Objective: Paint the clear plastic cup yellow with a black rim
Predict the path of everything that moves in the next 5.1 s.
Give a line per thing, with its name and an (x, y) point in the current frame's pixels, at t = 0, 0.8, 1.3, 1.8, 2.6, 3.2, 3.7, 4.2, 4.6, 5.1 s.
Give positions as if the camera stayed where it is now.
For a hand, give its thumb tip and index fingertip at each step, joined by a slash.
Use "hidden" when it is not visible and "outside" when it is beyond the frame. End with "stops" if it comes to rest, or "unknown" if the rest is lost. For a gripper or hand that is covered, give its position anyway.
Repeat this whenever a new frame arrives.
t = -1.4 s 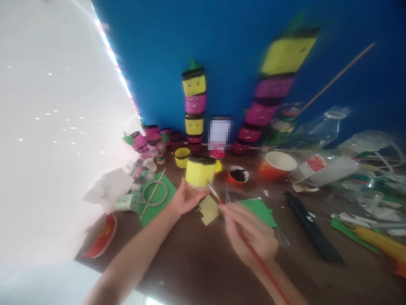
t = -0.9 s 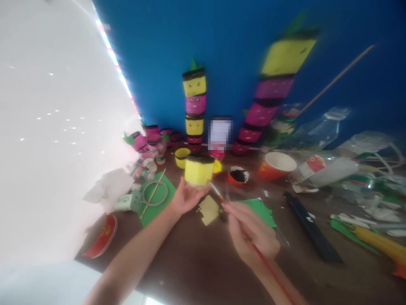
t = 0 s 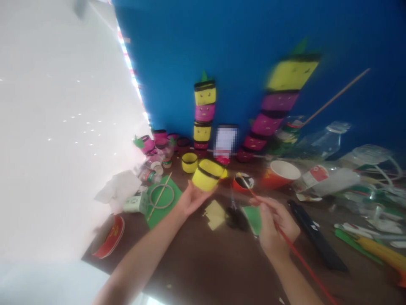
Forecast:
red-handled paintbrush: (282, 235) (256, 179) (258, 173) (288, 202) (256, 237) stops
left hand: (190, 176)/(203, 173) (190, 174)/(202, 171) (191, 174)/(204, 171) (199, 178)/(205, 173) (201, 183)/(209, 182) (206, 185)/(212, 182) (202, 182)/(211, 182) (203, 183)/(210, 181) (205, 185)/(212, 185) (210, 188)/(215, 182)
right hand: (260, 202)/(256, 197) (230, 175)/(227, 175) (230, 173)/(228, 177) (256, 181)/(250, 181) (241, 216)/(237, 208) (241, 217)/(235, 210) (243, 217)/(238, 211) stops

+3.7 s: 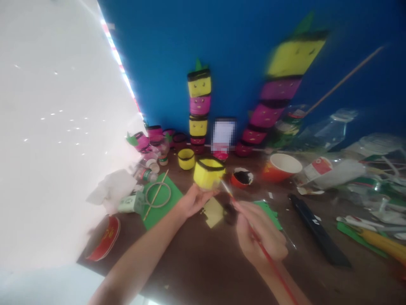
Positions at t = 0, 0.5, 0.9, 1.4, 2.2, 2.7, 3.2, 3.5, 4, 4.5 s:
red-handled paintbrush: (256, 237) (256, 238) (256, 240) (255, 238) (254, 240) (249, 240) (250, 244) (247, 241) (249, 244) (251, 242)
left hand: (199, 179)/(209, 178) (200, 180)/(208, 177) (202, 182)/(210, 181) (207, 185)/(212, 178) (197, 179)/(211, 180) (194, 178)/(211, 181) (194, 178)/(211, 180) (196, 178)/(212, 180) (192, 177)/(209, 179) (191, 177)/(209, 179)
right hand: (241, 216)/(235, 209) (241, 216)/(234, 211) (241, 218)/(234, 211) (241, 218)/(235, 210) (239, 217)/(232, 212) (235, 218)/(229, 210) (235, 219)/(227, 213) (233, 218)/(226, 211) (234, 220)/(227, 214) (235, 220)/(229, 215)

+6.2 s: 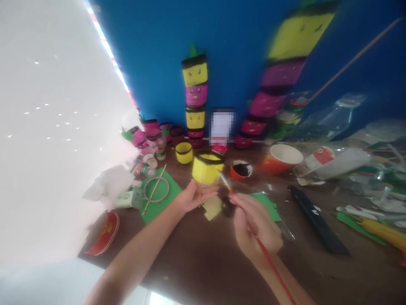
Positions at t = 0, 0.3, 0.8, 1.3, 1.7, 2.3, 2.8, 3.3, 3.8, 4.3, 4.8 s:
right hand: (239, 209)/(233, 201) (236, 211)/(229, 205) (241, 206)/(234, 200) (238, 210)/(231, 206) (238, 212)/(231, 208) (238, 205)/(234, 197) (234, 208)/(229, 202) (238, 206)/(233, 198) (234, 210)/(229, 205) (235, 209)/(230, 204) (231, 211)/(226, 205)

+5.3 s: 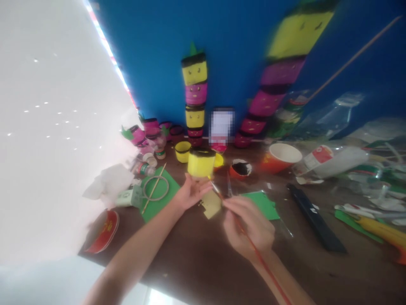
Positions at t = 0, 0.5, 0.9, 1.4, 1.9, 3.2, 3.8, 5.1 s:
red-handled paintbrush: (245, 234) (250, 227) (249, 231) (249, 232) (247, 235) (251, 234) (249, 235) (254, 231)
right hand: (232, 210)/(226, 206) (238, 207)/(234, 198) (235, 206)/(230, 197) (236, 208)/(230, 201) (233, 210)/(227, 204) (238, 210)/(230, 204) (235, 212)/(228, 204) (239, 207)/(234, 198)

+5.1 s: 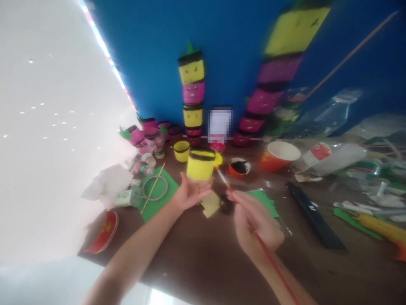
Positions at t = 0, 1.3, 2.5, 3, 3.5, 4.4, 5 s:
red-handled paintbrush: (252, 229) (247, 229) (244, 234) (242, 232) (244, 234) (248, 230) (247, 234)
left hand: (182, 168)/(208, 173) (181, 167)/(201, 166) (182, 166)/(204, 174) (182, 166)/(203, 173) (182, 166)/(203, 173) (185, 167)/(208, 177) (185, 167)/(207, 177)
right hand: (237, 205)/(231, 196) (234, 205)/(231, 197) (228, 209)/(222, 205) (226, 208)/(221, 204) (227, 209)/(221, 205) (234, 205)/(229, 199) (232, 208)/(227, 202)

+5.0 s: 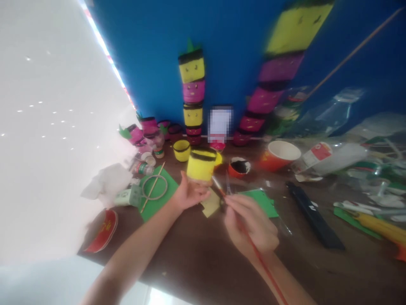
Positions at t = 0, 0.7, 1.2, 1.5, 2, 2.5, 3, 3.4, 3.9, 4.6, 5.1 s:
yellow-painted plastic cup with black rim: (201, 166) (197, 163) (196, 163) (196, 163) (197, 163) (197, 163) (198, 163) (198, 163) (197, 163) (191, 160) (192, 159)
red-handled paintbrush: (247, 234) (242, 234) (244, 235) (244, 234) (242, 233) (241, 234) (241, 232) (241, 232) (240, 234) (286, 189) (250, 165)
left hand: (185, 166)/(207, 176) (183, 166)/(202, 172) (183, 166)/(200, 173) (182, 166)/(202, 172) (182, 166)/(203, 172) (183, 166)/(201, 172) (184, 167)/(202, 171) (185, 168)/(204, 171) (185, 169)/(203, 169) (182, 166)/(193, 164) (181, 166)/(196, 163)
right hand: (232, 208)/(227, 202) (227, 209)/(221, 205) (228, 210)/(222, 207) (228, 210)/(222, 207) (226, 209)/(221, 205) (225, 209)/(219, 205) (226, 209)/(220, 206) (225, 209)/(220, 204) (224, 209)/(218, 204) (232, 166)/(229, 164) (221, 160)/(217, 163)

